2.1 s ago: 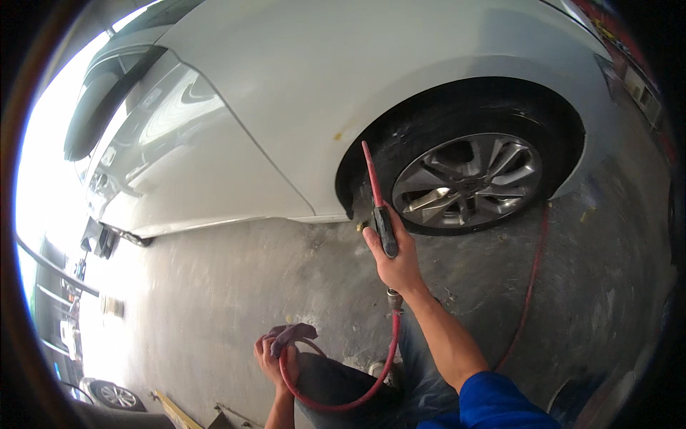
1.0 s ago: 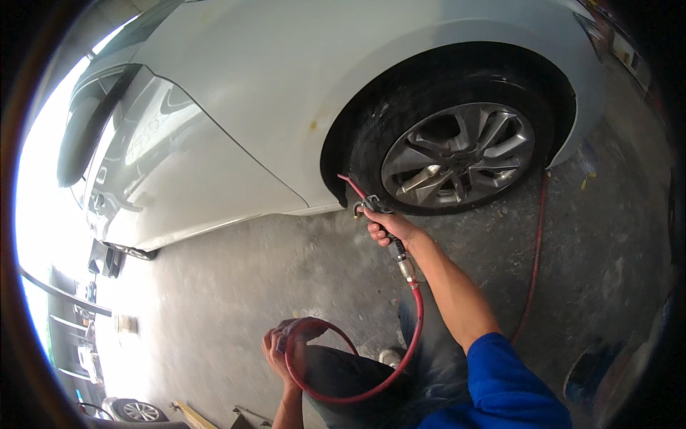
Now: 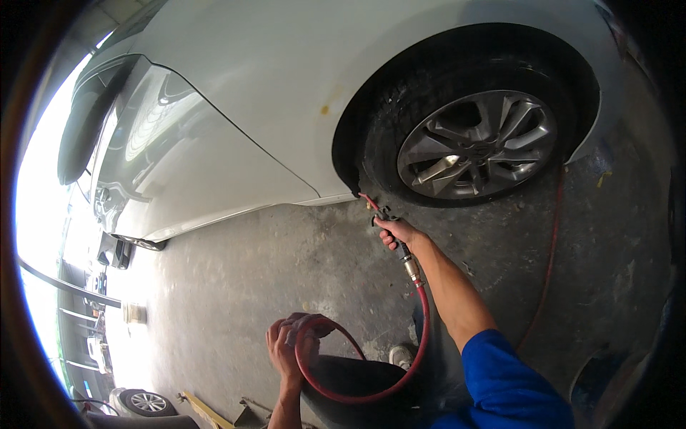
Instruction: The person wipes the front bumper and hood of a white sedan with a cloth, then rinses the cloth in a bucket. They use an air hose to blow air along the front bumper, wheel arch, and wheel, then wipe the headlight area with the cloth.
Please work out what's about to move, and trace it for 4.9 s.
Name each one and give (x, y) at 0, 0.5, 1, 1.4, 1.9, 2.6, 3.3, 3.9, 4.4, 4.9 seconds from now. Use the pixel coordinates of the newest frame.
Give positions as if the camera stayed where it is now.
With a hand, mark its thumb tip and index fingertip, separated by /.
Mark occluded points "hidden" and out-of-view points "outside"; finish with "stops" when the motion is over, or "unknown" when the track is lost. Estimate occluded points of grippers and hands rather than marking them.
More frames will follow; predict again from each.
air blow gun with red nozzle: (385, 217) (382, 219) (382, 221) (375, 216) (374, 210) (381, 199) (359, 212) (437, 177) (548, 142) (582, 157)
red air hose: (377, 396) (377, 394) (375, 395) (373, 391) (373, 387) (380, 380) (377, 380) (390, 351) (434, 337) (467, 337)
purple cloth: (305, 329) (314, 329) (312, 330) (314, 331) (319, 330) (328, 327) (323, 327) (329, 317) (355, 294) (379, 281)
left hand: (308, 334)/(300, 326) (313, 331)/(304, 321) (308, 336)/(302, 324) (310, 337)/(304, 325) (314, 335)/(308, 322) (322, 329)/(318, 318) (317, 325)/(311, 317) (322, 316)/(316, 308) (353, 299)/(345, 287) (381, 288)/(375, 274)
right hand: (373, 218)/(381, 226) (371, 219)/(377, 228) (370, 222)/(377, 232) (367, 215)/(361, 219) (368, 211)/(354, 210) (375, 207)/(380, 220) (349, 220)/(352, 200) (419, 178)/(440, 146) (534, 134)/(552, 121) (572, 152)/(589, 149)

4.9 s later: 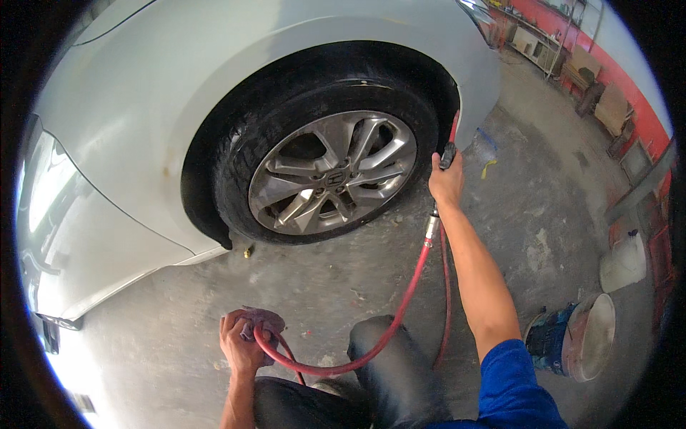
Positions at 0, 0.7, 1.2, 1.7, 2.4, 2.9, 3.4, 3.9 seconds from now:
air blow gun with red nozzle: (448, 156) (443, 182) (443, 183) (440, 182) (443, 168) (419, 148) (334, 172) (451, 175)
red air hose: (364, 360) (383, 366) (388, 364) (400, 367) (373, 369) (372, 387) (394, 398) (396, 393)
purple cloth: (260, 326) (262, 328) (265, 327) (260, 321) (274, 289) (294, 289) (291, 290) (322, 270)
left hand: (264, 333)/(255, 321) (269, 333)/(259, 325) (276, 335)/(262, 325) (278, 332)/(262, 323) (298, 310)/(282, 300) (323, 312)/(308, 298) (318, 308)/(305, 290) (345, 293)/(334, 275)
right hand: (434, 154)/(455, 146) (432, 183)/(446, 186) (434, 187)/(446, 189) (428, 188)/(437, 196) (449, 162)/(438, 159) (434, 139)/(400, 133) (331, 170)/(309, 171) (447, 176)/(429, 165)

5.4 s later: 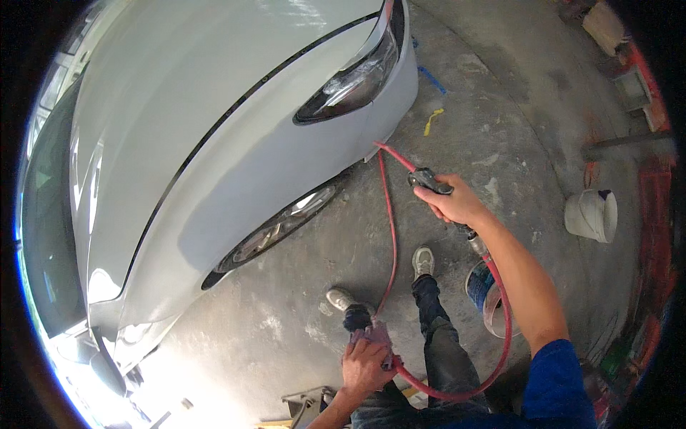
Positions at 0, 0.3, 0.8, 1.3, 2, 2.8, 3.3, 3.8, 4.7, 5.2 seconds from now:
air blow gun with red nozzle: (428, 180) (414, 192) (406, 208) (392, 229) (358, 254) (289, 298) (344, 269) (285, 282) (402, 202) (435, 182)
red air hose: (463, 397) (489, 380) (476, 388) (475, 390) (460, 395) (436, 395) (440, 404) (429, 404) (465, 385) (486, 369)
purple cloth: (376, 340) (394, 343) (392, 354) (384, 363) (371, 372) (378, 392) (373, 391) (373, 389) (380, 379) (388, 373)
left hand: (396, 361)/(386, 352) (413, 356)/(403, 348) (411, 362)/(399, 346) (409, 371)/(398, 363) (393, 373)/(386, 366) (394, 387)/(387, 385) (385, 387)/(378, 383) (386, 386)/(378, 382) (391, 377)/(383, 372) (401, 371)/(391, 365)
right hand: (415, 189)/(428, 203) (402, 204)/(412, 208) (394, 223)/(399, 218) (378, 241)/(381, 219) (352, 265)/(345, 233) (296, 309)/(279, 277) (332, 280)/(326, 242) (282, 298)/(273, 262) (385, 214)/(386, 177) (421, 191)/(421, 162)

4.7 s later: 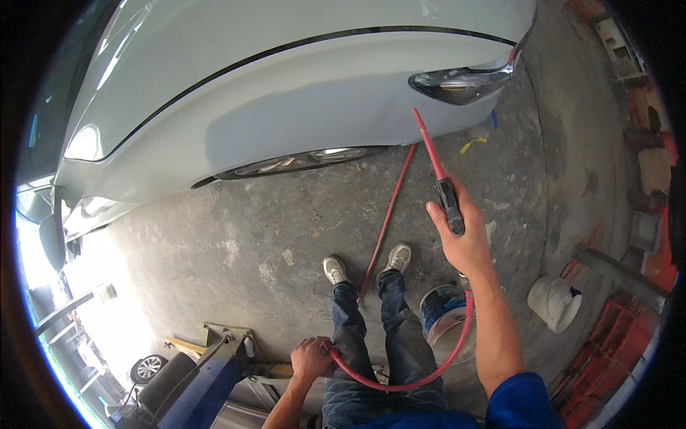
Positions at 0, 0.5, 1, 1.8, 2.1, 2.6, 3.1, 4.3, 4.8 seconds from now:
air blow gun with red nozzle: (449, 202) (474, 199) (457, 203) (499, 199) (426, 195) (387, 146) (565, 87) (148, 156) (132, 165)
red air hose: (413, 386) (434, 379) (439, 377) (464, 377) (449, 385) (464, 358) (576, 278) (481, 283) (448, 286)
purple cloth: (323, 349) (333, 345) (340, 344) (344, 336) (345, 337) (352, 319) (456, 282) (447, 316) (427, 324)
left hand: (334, 351)/(328, 343) (346, 349)/(339, 339) (354, 349)/(344, 339) (360, 341)/(349, 329) (362, 340)/(353, 330) (370, 321)/(358, 314) (484, 274)/(466, 272) (454, 304)/(438, 305) (437, 311)/(422, 311)
right hand: (431, 203)/(445, 173) (461, 200)/(470, 177) (445, 207)/(453, 178) (487, 204)/(492, 179) (414, 206)/(421, 152) (377, 171)/(370, 101) (555, 96)/(541, 62) (151, 179)/(139, 150) (137, 188)/(129, 162)

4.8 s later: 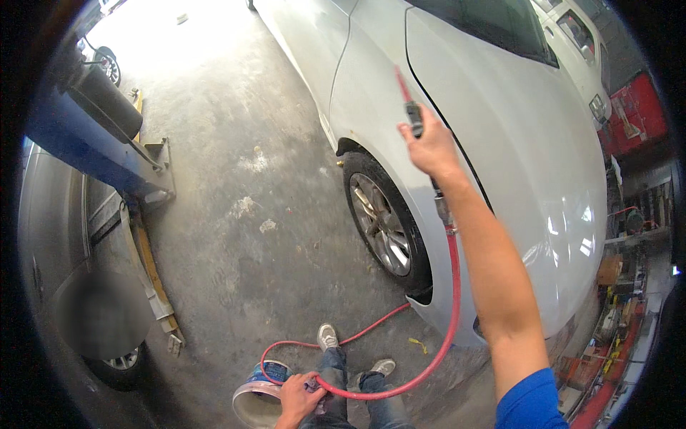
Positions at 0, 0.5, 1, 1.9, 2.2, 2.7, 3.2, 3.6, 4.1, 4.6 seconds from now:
air blow gun with red nozzle: (415, 119) (455, 332) (468, 392) (451, 368) (454, 363) (455, 320) (455, 291) (449, 267) (449, 202) (416, 125)
red air hose: (413, 384) (367, 423) outside (405, 392) (413, 410) (433, 403) (431, 396) (434, 406) (417, 423) (397, 374)
purple cloth: (310, 387) (328, 403) (388, 412) (393, 360) (387, 369) (391, 373) (384, 371) (379, 373) (341, 394) (316, 364)
left hand: (327, 388)/(317, 378) (342, 409)/(335, 396) (388, 421)/(383, 409) (397, 358)/(396, 350) (391, 366)/(386, 360) (394, 370)/(387, 364) (388, 367)/(377, 361) (387, 373)/(373, 367) (349, 397)/(332, 390) (317, 366)/(304, 360)
right hand: (397, 125)/(412, 111) (446, 335)/(465, 311) (461, 393)/(475, 374) (444, 364)/(462, 357) (446, 365)/(463, 352) (443, 329)/(460, 310) (440, 300)/(458, 280) (439, 273)/(451, 259) (433, 211)/(447, 199) (401, 135)/(417, 127)

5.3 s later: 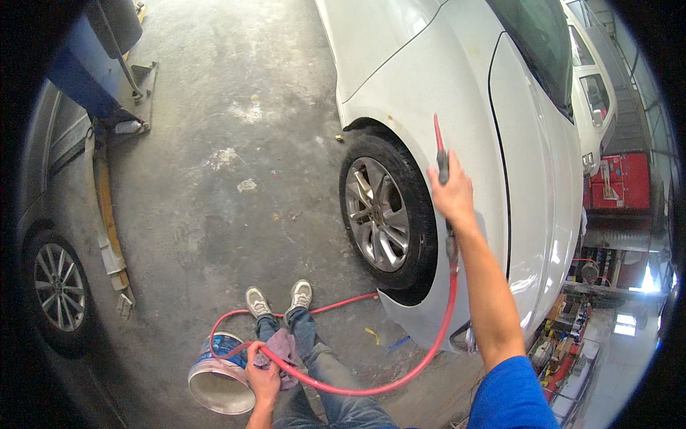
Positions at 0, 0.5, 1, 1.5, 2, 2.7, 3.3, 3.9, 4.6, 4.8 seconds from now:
air blow gun with red nozzle: (443, 167) (419, 203) (398, 170) (371, 155) (359, 155) (365, 152) (417, 161) (391, 152) (419, 239) (418, 241)
red air hose: (391, 386) (362, 397) (367, 379) (364, 369) (361, 367) (359, 369) (339, 371) (335, 375) (315, 409) (310, 410)
purple cloth: (279, 352) (261, 352) (262, 349) (262, 349) (261, 351) (260, 351) (249, 351) (246, 352) (227, 349) (226, 344)
left hand: (276, 357)/(264, 346) (260, 358)/(248, 346) (261, 354)/(248, 344) (259, 355)/(248, 345) (259, 356)/(246, 348) (259, 355)/(246, 347) (248, 357)/(235, 349) (240, 356)/(230, 350) (219, 356)/(211, 343) (216, 350)/(210, 337)
right hand: (428, 168)/(449, 152) (406, 205)/(429, 187) (388, 175)/(408, 155) (363, 163)/(380, 151) (353, 163)/(367, 154) (358, 158)/(374, 144) (404, 158)/(428, 147) (378, 155)/(404, 141) (404, 234)/(431, 222) (404, 235)/(430, 224)

